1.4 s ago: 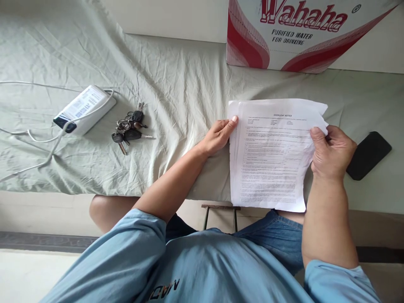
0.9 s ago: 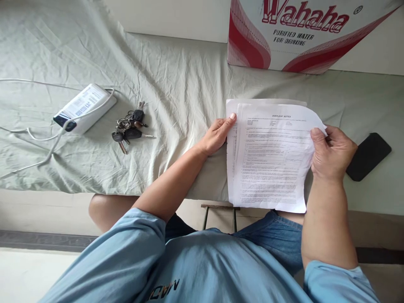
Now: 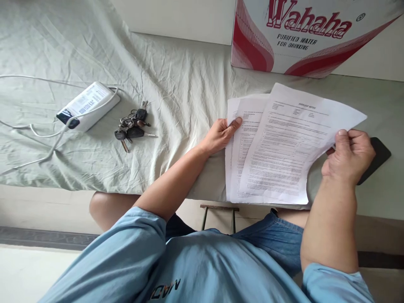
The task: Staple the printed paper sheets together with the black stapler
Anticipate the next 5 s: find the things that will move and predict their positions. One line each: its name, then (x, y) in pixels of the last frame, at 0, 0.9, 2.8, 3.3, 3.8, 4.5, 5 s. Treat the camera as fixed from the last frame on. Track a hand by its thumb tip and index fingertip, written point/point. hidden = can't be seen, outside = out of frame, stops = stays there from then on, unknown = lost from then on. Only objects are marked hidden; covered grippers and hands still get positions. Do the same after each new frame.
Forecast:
stack of printed paper sheets: (282, 146) (276, 152) (290, 120) (292, 116) (295, 118) (258, 178) (262, 188)
left hand: (243, 117)/(240, 137) (249, 125)/(247, 134) (219, 120)/(219, 116) (229, 139)/(226, 127) (232, 125)/(224, 126) (237, 150)/(228, 154) (236, 149)/(231, 153)
right hand: (336, 133)/(338, 136) (317, 131)/(321, 134) unknown

